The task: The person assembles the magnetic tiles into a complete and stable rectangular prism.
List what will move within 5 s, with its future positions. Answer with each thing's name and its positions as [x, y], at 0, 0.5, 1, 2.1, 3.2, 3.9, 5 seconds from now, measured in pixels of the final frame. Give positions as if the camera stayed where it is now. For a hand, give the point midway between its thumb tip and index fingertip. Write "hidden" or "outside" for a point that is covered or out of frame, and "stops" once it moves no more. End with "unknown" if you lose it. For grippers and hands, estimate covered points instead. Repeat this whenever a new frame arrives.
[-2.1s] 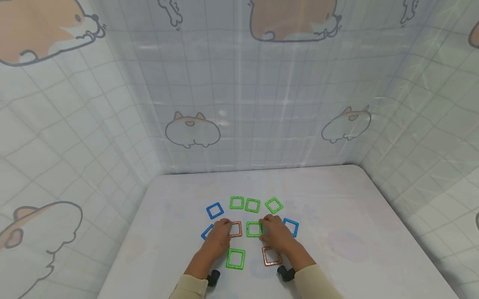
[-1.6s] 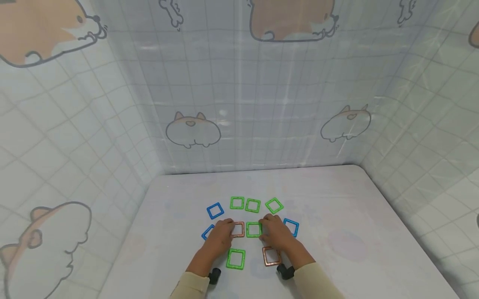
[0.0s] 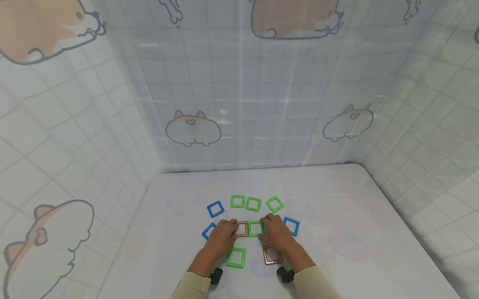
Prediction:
blue square magnetic tile: [210, 232] [210, 232] hidden [212, 232] [214, 233] [217, 229] [229, 227]
left hand: [233, 231] [233, 230] [222, 227] [206, 235] [205, 236] [210, 233] [223, 231]

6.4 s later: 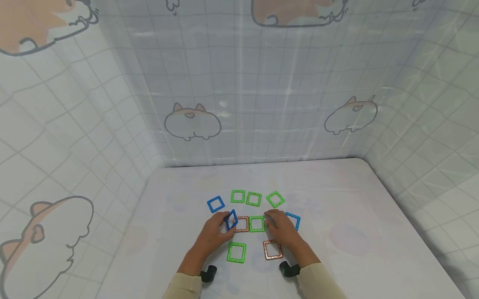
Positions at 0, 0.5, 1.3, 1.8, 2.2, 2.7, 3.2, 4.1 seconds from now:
orange square magnetic tile: [272, 250] [272, 250] [272, 250] [272, 250] [272, 250] [272, 250] [272, 250] [267, 241]
right hand: [258, 219] [259, 219] [258, 219] [258, 219] [258, 219] [258, 220] [258, 218] [254, 201]

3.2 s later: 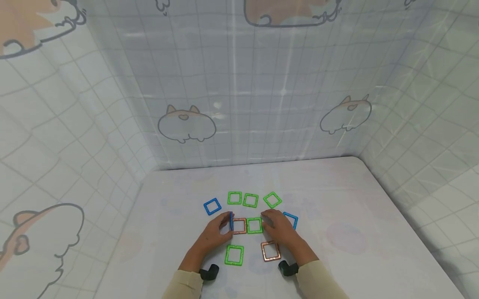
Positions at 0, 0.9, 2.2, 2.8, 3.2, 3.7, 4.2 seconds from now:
orange square magnetic tile: [271, 251] [265, 243] stops
right hand: [255, 220] [251, 203] [245, 203] [246, 200] stops

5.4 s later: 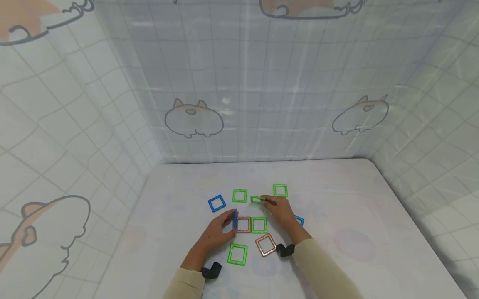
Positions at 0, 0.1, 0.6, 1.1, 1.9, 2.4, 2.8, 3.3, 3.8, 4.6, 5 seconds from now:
green square magnetic tile: [258, 200] [257, 200] [254, 205] [251, 209] [244, 215] stops
right hand: [254, 201] [253, 202] [250, 208] [246, 211] [239, 216] stops

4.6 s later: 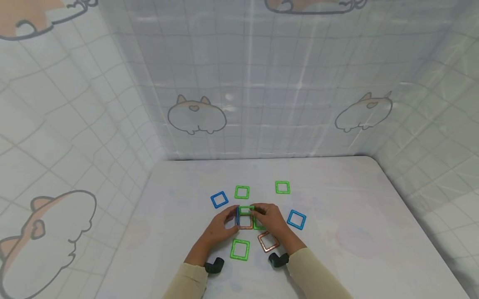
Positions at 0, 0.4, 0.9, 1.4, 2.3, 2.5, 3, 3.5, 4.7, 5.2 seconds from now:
blue square magnetic tile: [296, 219] [296, 219] [296, 219] [296, 219] [296, 219] [298, 220] [299, 220] [299, 219] [300, 212] [299, 210]
right hand: [243, 212] [244, 212] [249, 211] [265, 214] [288, 217] [290, 218] [299, 225] [300, 224] [302, 215] [301, 214]

